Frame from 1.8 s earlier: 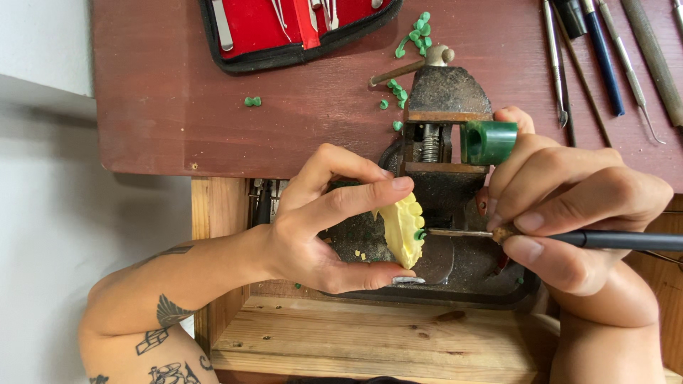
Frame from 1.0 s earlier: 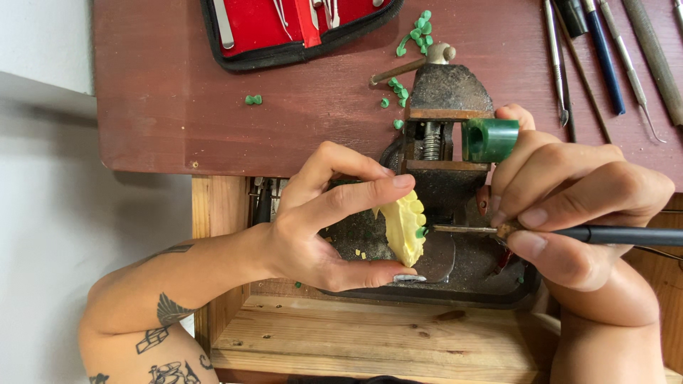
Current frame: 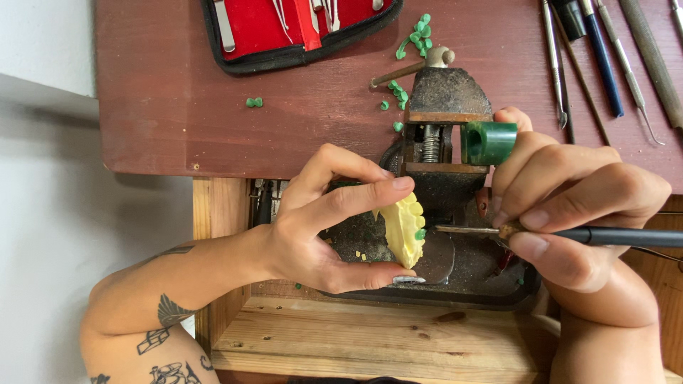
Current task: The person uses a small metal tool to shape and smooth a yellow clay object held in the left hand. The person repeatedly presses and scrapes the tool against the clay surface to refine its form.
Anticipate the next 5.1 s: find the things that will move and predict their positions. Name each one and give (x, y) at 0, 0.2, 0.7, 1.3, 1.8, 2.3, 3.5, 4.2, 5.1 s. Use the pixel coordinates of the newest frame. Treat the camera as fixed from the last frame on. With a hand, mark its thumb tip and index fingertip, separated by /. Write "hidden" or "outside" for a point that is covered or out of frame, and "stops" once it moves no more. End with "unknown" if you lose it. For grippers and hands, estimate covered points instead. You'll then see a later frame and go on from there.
black-handled metal sculpting tool: (571, 235) (594, 212) (634, 138) (630, 141) (637, 135) (635, 134) (629, 145) stops
right hand: (519, 239)/(549, 232) (566, 229)/(590, 201) (613, 149)/(634, 126) (604, 153)/(625, 126) (610, 146)/(631, 120) (606, 146)/(628, 120) (597, 159)/(620, 133) stops

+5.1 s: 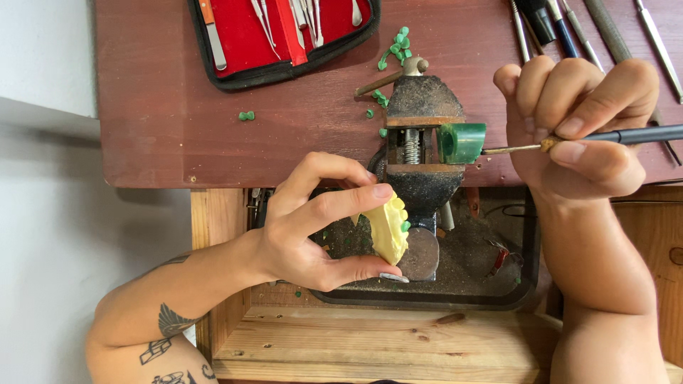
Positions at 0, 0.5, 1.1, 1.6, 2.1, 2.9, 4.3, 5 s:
yellow dental model: (387, 229) (387, 230) (387, 230) (388, 230) (388, 230) (387, 230) (389, 247) (389, 248)
black-handled metal sculpting tool: (593, 139) (593, 138) (593, 138) (594, 138) (595, 138) (596, 136) (544, 233) (538, 235)
left hand: (398, 271)/(382, 191) (399, 272)/(382, 191) (399, 273)/(382, 191) (399, 273)/(382, 191) (399, 273)/(382, 191) (399, 273)/(382, 191) (406, 289)/(386, 211) (404, 289)/(386, 209)
right hand: (564, 153)/(583, 127) (564, 153)/(583, 125) (566, 151)/(585, 126) (566, 152)/(583, 127) (564, 151)/(583, 126) (564, 152)/(583, 127) (485, 242)/(503, 231) (482, 241)/(501, 233)

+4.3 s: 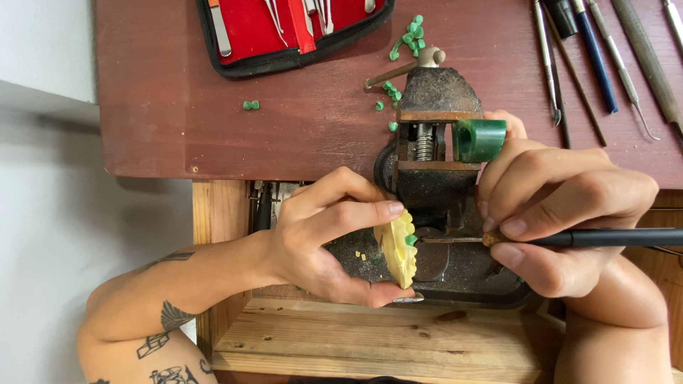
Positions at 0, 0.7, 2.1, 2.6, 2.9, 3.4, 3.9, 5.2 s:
black-handled metal sculpting tool: (563, 239) (556, 241) (558, 240) (556, 240) (556, 240) (578, 222) (556, 232) (628, 127)
right hand: (499, 246)/(519, 235) (496, 245)/(516, 237) (503, 246)/(524, 235) (493, 243)/(515, 239) (498, 245)/(517, 237) (537, 244)/(554, 219) (496, 238)/(520, 229) (602, 142)/(631, 115)

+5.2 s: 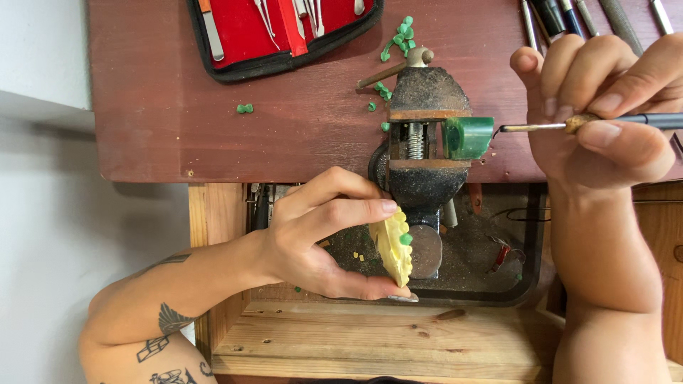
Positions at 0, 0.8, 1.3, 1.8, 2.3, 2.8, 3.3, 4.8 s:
black-handled metal sculpting tool: (614, 121) (612, 121) (613, 121) (612, 121) (611, 121) (613, 121) (613, 120) (545, 231)
left hand: (403, 293)/(390, 209) (403, 292)/(391, 209) (403, 292)/(391, 209) (402, 293)/(389, 209) (403, 293)/(391, 209) (403, 292)/(391, 210) (407, 294)/(392, 209) (371, 279)/(390, 199)
right hand: (589, 135)/(616, 108) (585, 140)/(612, 112) (584, 138)/(614, 111) (585, 138)/(612, 111) (585, 135)/(615, 109) (587, 135)/(614, 107) (583, 134)/(612, 110) (496, 243)/(514, 229)

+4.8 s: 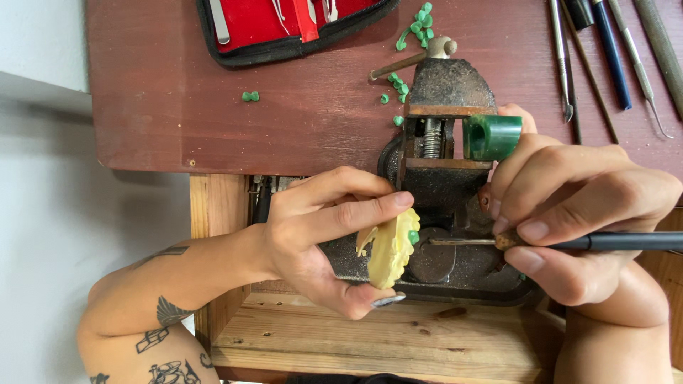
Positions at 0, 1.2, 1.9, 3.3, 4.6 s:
yellow dental model: (392, 247) (383, 235) (383, 235) (383, 237) (382, 242)
left hand: (381, 284)/(404, 201) (345, 261)/(405, 201) stops
right hand: (516, 251)/(537, 238) (504, 244)/(531, 233) (503, 242)/(534, 234) (506, 240)/(530, 231) (502, 246)/(527, 237)

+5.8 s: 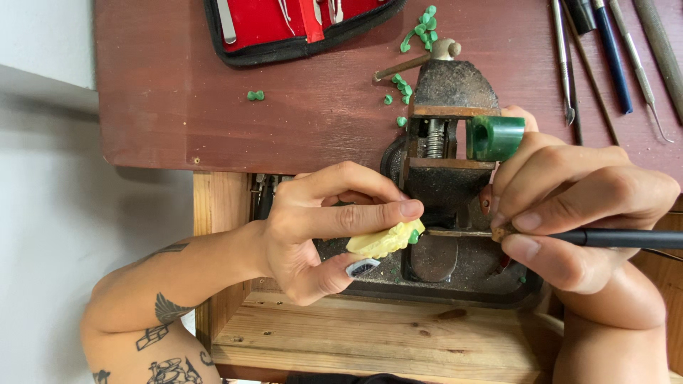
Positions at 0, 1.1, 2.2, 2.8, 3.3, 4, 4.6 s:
black-handled metal sculpting tool: (568, 237) (651, 132) (651, 124) (652, 123) (653, 126) (652, 125) (659, 125)
left hand: (349, 257)/(410, 211) (375, 275)/(406, 205) (377, 282)/(402, 218) (379, 287)/(404, 218) (379, 285)/(404, 216) (379, 285)/(404, 216) (372, 277)/(403, 214)
right hand: (511, 241)/(529, 230) (628, 146)/(654, 120) (616, 133)/(651, 109) (618, 134)/(652, 110) (620, 136)/(652, 112) (615, 133)/(650, 109) (626, 137)/(660, 110)

